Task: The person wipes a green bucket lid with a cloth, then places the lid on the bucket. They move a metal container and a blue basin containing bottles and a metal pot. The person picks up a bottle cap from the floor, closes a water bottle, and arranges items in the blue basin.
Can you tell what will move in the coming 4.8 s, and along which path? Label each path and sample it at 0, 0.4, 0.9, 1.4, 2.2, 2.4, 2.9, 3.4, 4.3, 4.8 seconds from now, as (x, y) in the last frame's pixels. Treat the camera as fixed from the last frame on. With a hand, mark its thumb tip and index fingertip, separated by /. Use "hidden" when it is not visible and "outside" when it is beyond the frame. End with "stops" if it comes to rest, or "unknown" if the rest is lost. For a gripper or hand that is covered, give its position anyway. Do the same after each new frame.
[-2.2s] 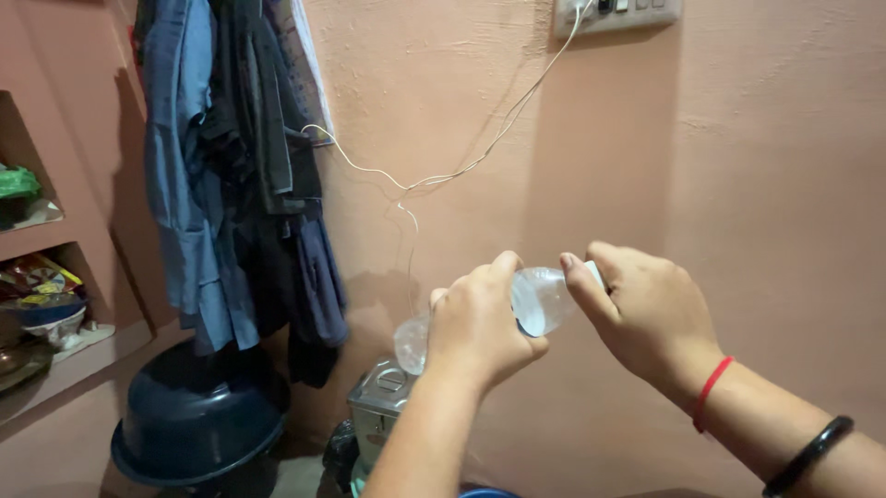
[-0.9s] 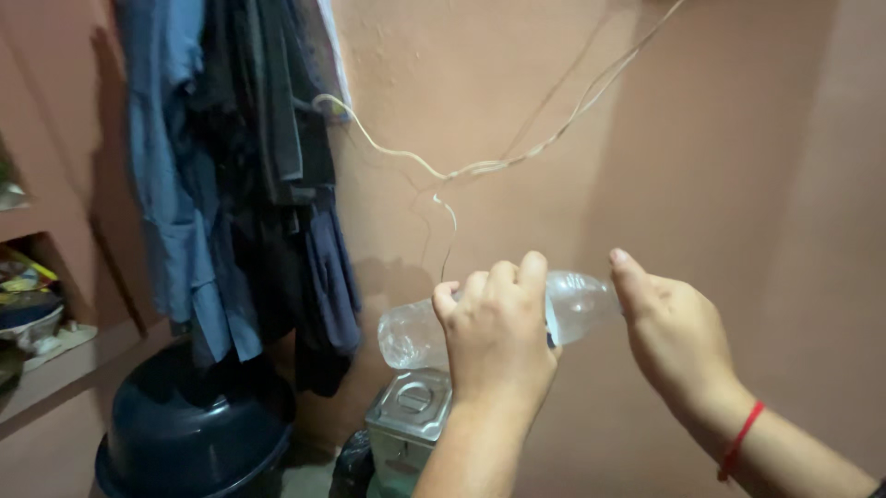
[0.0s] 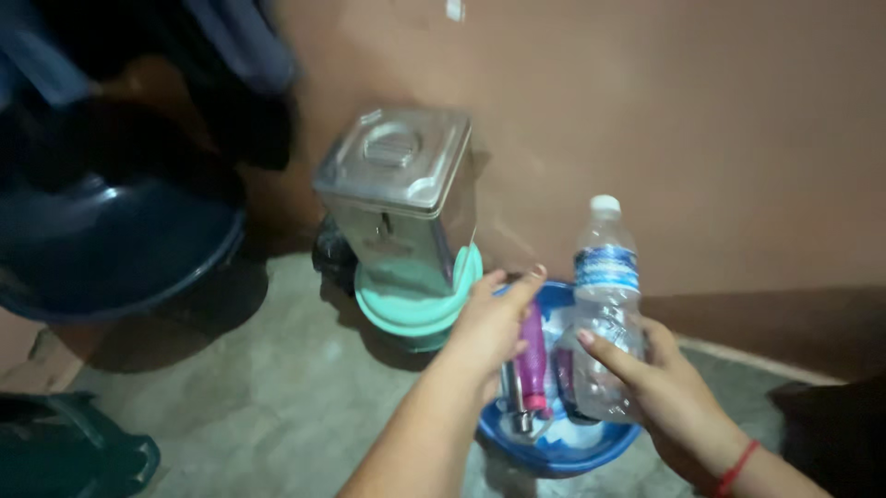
clear plastic water bottle with white cap: (606, 315) (553, 422) (518, 423) (505, 408) (511, 413) (516, 425) stops
pink textured bottle: (533, 357) (533, 357) (533, 357) (539, 367) (549, 387) (549, 388) (546, 396) (544, 400) (555, 402) (546, 392)
stainless steel bottle: (512, 390) (512, 390) (512, 390) (512, 390) (512, 390) (512, 390) (512, 390) (512, 390) (525, 405) (523, 401)
steel mixer jar with clear lid: (568, 371) (568, 371) (568, 371) (568, 371) (568, 371) (568, 371) (573, 421) (579, 406) (584, 392) (584, 392)
left hand: (535, 270)/(499, 270) (518, 380)/(511, 379) (520, 412)/(507, 405) (520, 409)/(493, 382) (543, 432)/(526, 395) (550, 426)/(539, 396) (552, 433)/(539, 395) (562, 436)/(536, 390) (543, 431)/(534, 398) (537, 443)/(529, 405)
right hand: (586, 334)/(604, 321) (569, 422)/(583, 439) (524, 424)/(547, 414) (535, 408)/(549, 387) (536, 433)/(567, 399) (547, 438)/(568, 402) (578, 419)/(627, 388) (582, 399)/(617, 350) (542, 424)/(577, 389) (536, 408)/(561, 366)

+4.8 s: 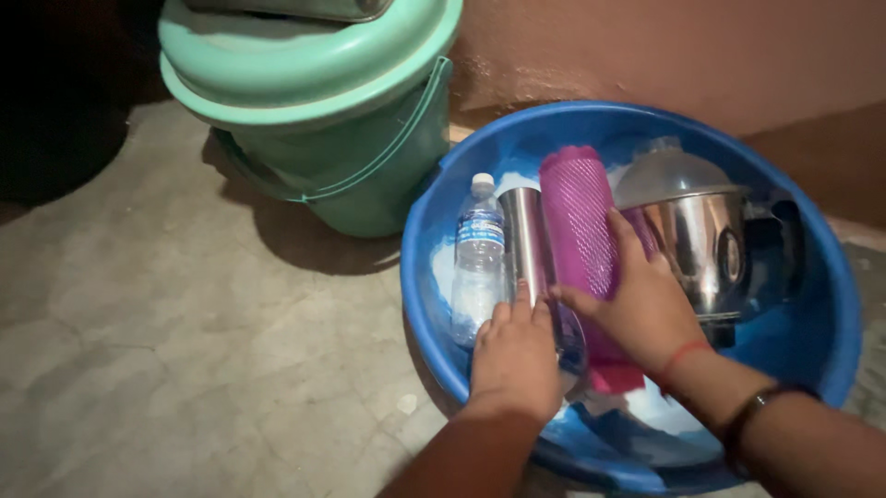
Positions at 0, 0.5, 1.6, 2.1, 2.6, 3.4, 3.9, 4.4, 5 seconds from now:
pink textured bottle: (584, 252) (581, 258) (621, 302) (623, 323) (623, 323) (623, 323) (623, 344) (630, 326) (640, 317)
stainless steel bottle: (527, 270) (528, 261) (584, 354) stops
steel mixer jar with clear lid: (684, 246) (684, 246) (779, 247) (836, 268) stops
blue plastic basin: (630, 296) (630, 296) (630, 296) (650, 289) (656, 290) (670, 310) (701, 327) stops
left hand: (553, 373)/(539, 297) (563, 379)/(529, 273) (639, 397)/(612, 273) (532, 432)/(451, 361) (542, 432)/(522, 409) (578, 434)/(563, 418) outside/(572, 458) outside/(587, 481) outside/(585, 491)
right hand: (556, 296)/(622, 204) (555, 297)/(625, 224) (712, 343)/(750, 214) (727, 458)/(769, 401) (684, 477)/(662, 473) (740, 438)/(735, 422) (708, 464)/(688, 440) (650, 466)/(692, 432) (645, 457)/(690, 428)

